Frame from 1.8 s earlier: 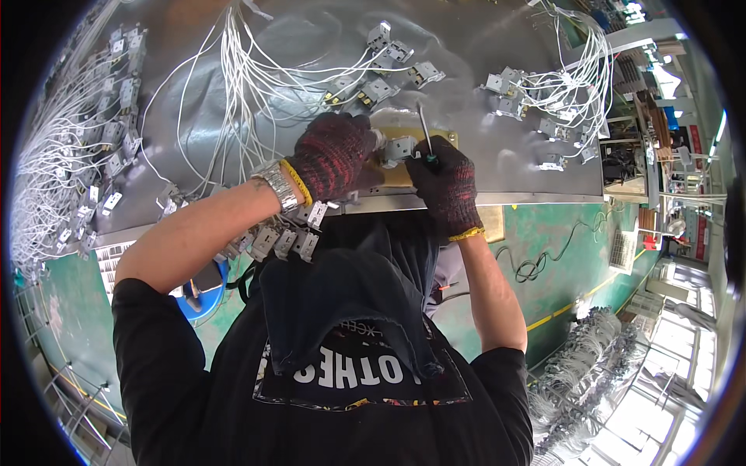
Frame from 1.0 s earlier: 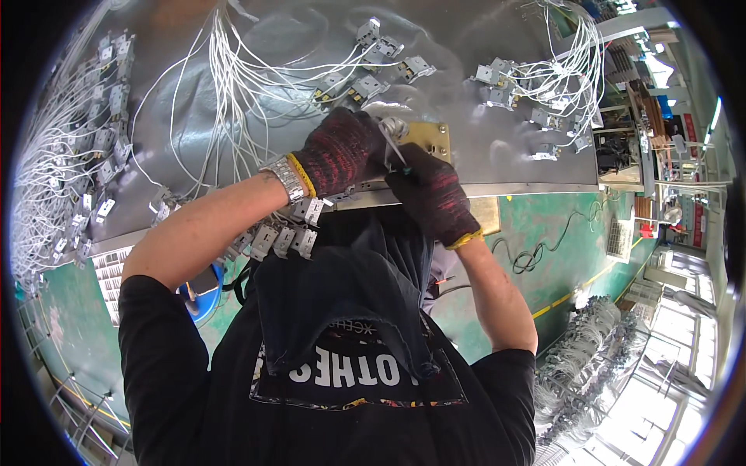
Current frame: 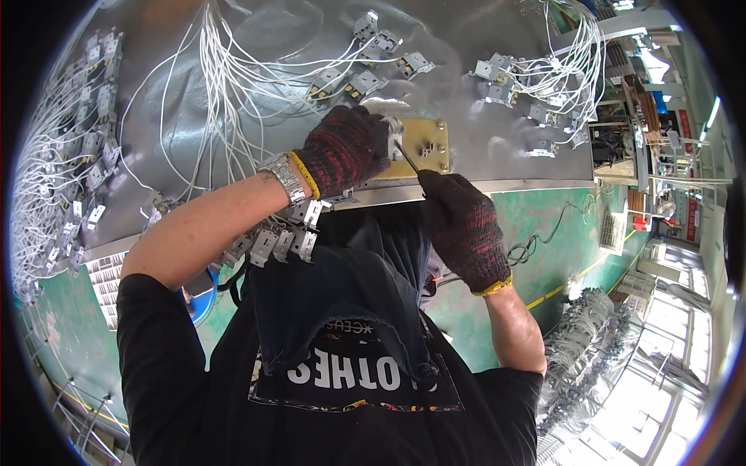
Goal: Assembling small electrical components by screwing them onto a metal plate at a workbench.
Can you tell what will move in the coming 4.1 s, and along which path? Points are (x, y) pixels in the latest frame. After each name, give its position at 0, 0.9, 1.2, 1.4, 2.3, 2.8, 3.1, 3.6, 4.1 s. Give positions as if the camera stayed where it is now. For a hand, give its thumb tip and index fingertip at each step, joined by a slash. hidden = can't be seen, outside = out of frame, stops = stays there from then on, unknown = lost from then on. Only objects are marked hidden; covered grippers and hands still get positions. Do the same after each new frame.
green-handled screwdriver: (416, 170) (419, 173) (440, 156) (440, 105) (410, 129) (388, 148) (407, 161) (418, 172) (419, 172)
wired socket with metal bracket: (393, 137) (392, 137) (387, 142) (372, 153) hidden hidden hidden hidden hidden
wired socket with metal bracket: (414, 64) (414, 64) (414, 64) (414, 64) (385, 135) (377, 128) (390, 136) stops
left hand: (378, 159)/(385, 135) (381, 161)/(391, 130) (385, 172)/(390, 130) (386, 192)/(353, 169) (355, 172)/(356, 136) (375, 165)/(379, 123) (380, 162)/(389, 130) (381, 158)/(390, 135) (384, 148)/(388, 134)
right hand: (433, 199)/(424, 175) (436, 200)/(427, 174) (440, 186)/(435, 156) (427, 125)/(423, 115) (399, 149)/(406, 135) (386, 166)/(388, 151) (414, 185)/(410, 154) (438, 200)/(429, 174) (441, 200)/(431, 176)

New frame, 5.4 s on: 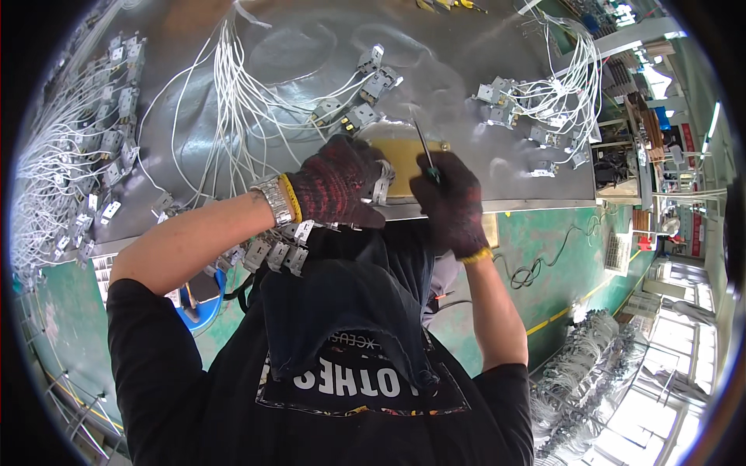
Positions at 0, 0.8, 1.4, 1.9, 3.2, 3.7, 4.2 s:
green-handled screwdriver: (428, 157) (360, 71) (363, 89) (391, 103) (433, 152) (426, 148) (413, 159)
wired socket with metal bracket: (361, 116) (361, 116) (361, 116) (364, 120) (394, 165) stops
left hand: (378, 213)/(387, 168) (259, 219)/(265, 216) (332, 222)/(319, 172) (351, 141)/(339, 124) (377, 186)/(374, 158) (371, 171)/(369, 148) (378, 182)/(371, 155)
right hand: (416, 181)/(420, 160) (362, 90)/(368, 79) (370, 105)/(371, 91) (381, 124)/(382, 111) (407, 175)/(413, 164) stops

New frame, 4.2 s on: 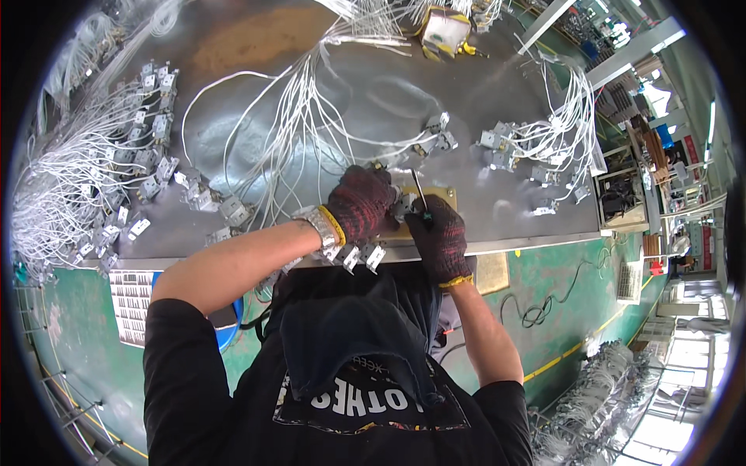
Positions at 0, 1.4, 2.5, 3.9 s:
green-handled screwdriver: (422, 200) (419, 207) (432, 229) (462, 149)
wired socket with metal bracket: (392, 157) (392, 157) (392, 157) (436, 169)
left hand: (391, 223)/(384, 198) (408, 231)/(403, 194) (406, 223)/(410, 197) (368, 250)/(357, 226)
right hand: (412, 215)/(419, 204) (409, 227)/(416, 214) (447, 253)/(439, 231) (440, 160)/(438, 153)

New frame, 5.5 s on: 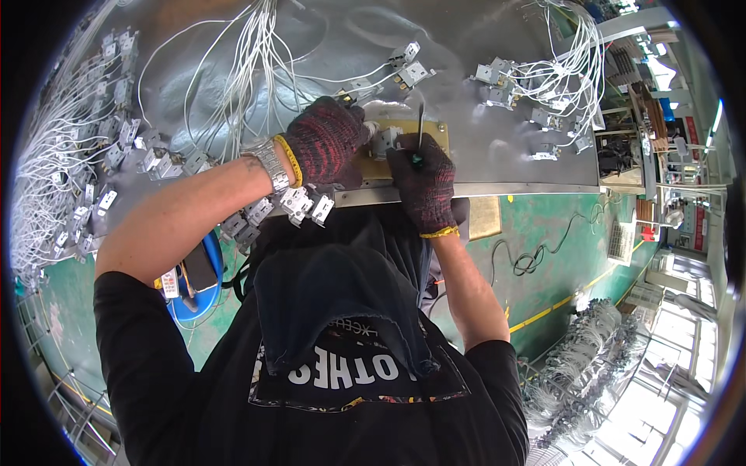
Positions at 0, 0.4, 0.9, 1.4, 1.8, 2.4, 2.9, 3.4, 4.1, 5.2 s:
green-handled screwdriver: (420, 140) (399, 151) (432, 165) (419, 170) (420, 170) (438, 149) (411, 83) (431, 126) (389, 140) (419, 171)
wired socket with metal bracket: (413, 75) (413, 75) (413, 75) (413, 75) (413, 75) (413, 75) (398, 89) (389, 135) (374, 143) (393, 142)
left hand: (355, 170)/(357, 137) (371, 161)/(359, 140) (378, 163)/(383, 137) (386, 163)/(393, 135) (388, 162)/(393, 133) (382, 178)/(385, 135) (359, 198)/(338, 179) (358, 180)/(354, 136) (364, 177)/(358, 144) (379, 161)/(391, 135)
right hand: (394, 152)/(399, 145) (391, 161)/(392, 150) (427, 192)/(426, 162) (441, 198)/(433, 174) (432, 192)/(427, 170) (431, 177)/(435, 157) (400, 102)/(414, 85) (400, 149)/(404, 142) (386, 159)/(393, 149) (439, 197)/(431, 174)

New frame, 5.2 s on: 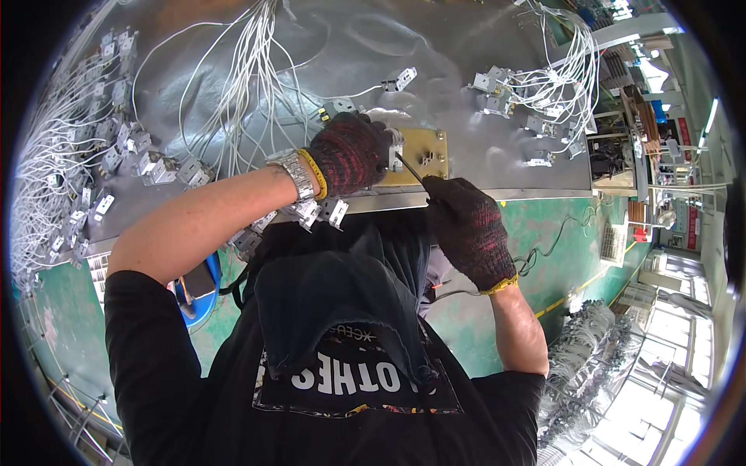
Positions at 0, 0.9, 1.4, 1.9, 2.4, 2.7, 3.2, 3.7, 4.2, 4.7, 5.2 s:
green-handled screwdriver: (418, 178) (422, 180) (422, 179) (426, 166) (335, 114) (338, 129) (398, 131) (420, 134) (403, 136) (367, 149) (424, 161)
wired socket with metal bracket: (394, 150) (397, 149) (396, 149) (388, 157) (358, 192) hidden hidden hidden hidden hidden hidden
wired socket with metal bracket: (342, 107) (342, 107) (342, 107) (342, 107) (342, 107) (326, 133) (377, 140) (384, 148) (385, 151) stops
left hand: (377, 168)/(390, 142) (382, 170)/(391, 141) (380, 167)/(391, 143) (379, 183)/(383, 143) (356, 227)/(348, 182) (346, 220)/(320, 196) (367, 187)/(347, 162) (367, 176)/(359, 143) (374, 171)/(361, 147) (372, 175)/(361, 141) (378, 169)/(386, 140)
right hand: (438, 203)/(430, 181) (437, 200)/(431, 181) (436, 201)/(429, 181) (432, 193)/(432, 161) (341, 134)/(342, 113) (345, 129)/(348, 120) (391, 155)/(400, 145) (395, 161)/(398, 157) (400, 161)/(403, 151) (382, 168)/(382, 154) (432, 192)/(428, 164)

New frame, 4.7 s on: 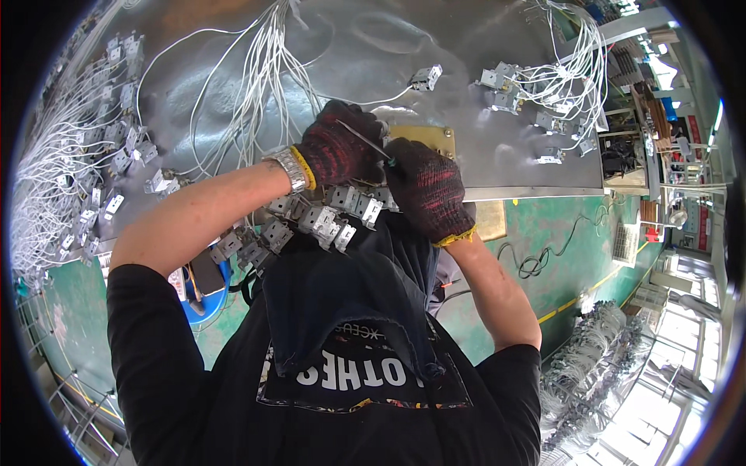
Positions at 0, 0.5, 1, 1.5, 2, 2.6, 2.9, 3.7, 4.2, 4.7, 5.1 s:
green-handled screwdriver: (375, 148) (433, 159) (423, 179) (418, 173) (443, 151) (417, 91) (431, 119) (394, 143) (401, 148) (431, 165) (423, 173)
wired socket with metal bracket: (396, 149) (398, 148) (401, 147) (401, 145) (376, 159) hidden hidden hidden hidden hidden hidden
wired socket with metal bracket: (427, 78) (427, 78) (427, 78) (427, 78) (427, 78) (387, 116) (390, 133) (376, 147) (397, 133) (398, 142) (401, 143)
left hand: (381, 174)/(369, 140) (387, 167)/(395, 139) (393, 171)/(400, 140) (396, 168)/(397, 141) (386, 194)/(381, 150) (357, 177)/(336, 159) (360, 174)/(343, 149) (372, 181)/(367, 155) (388, 166)/(402, 137) stops
right hand: (390, 166)/(390, 153) (440, 190)/(437, 163) (443, 204)/(434, 184) (434, 202)/(426, 179) (433, 187)/(436, 171) (400, 107)/(399, 108) (404, 147)/(404, 144) (390, 159)/(401, 153) (394, 166)/(396, 153) (439, 198)/(439, 164) (440, 203)/(433, 178)

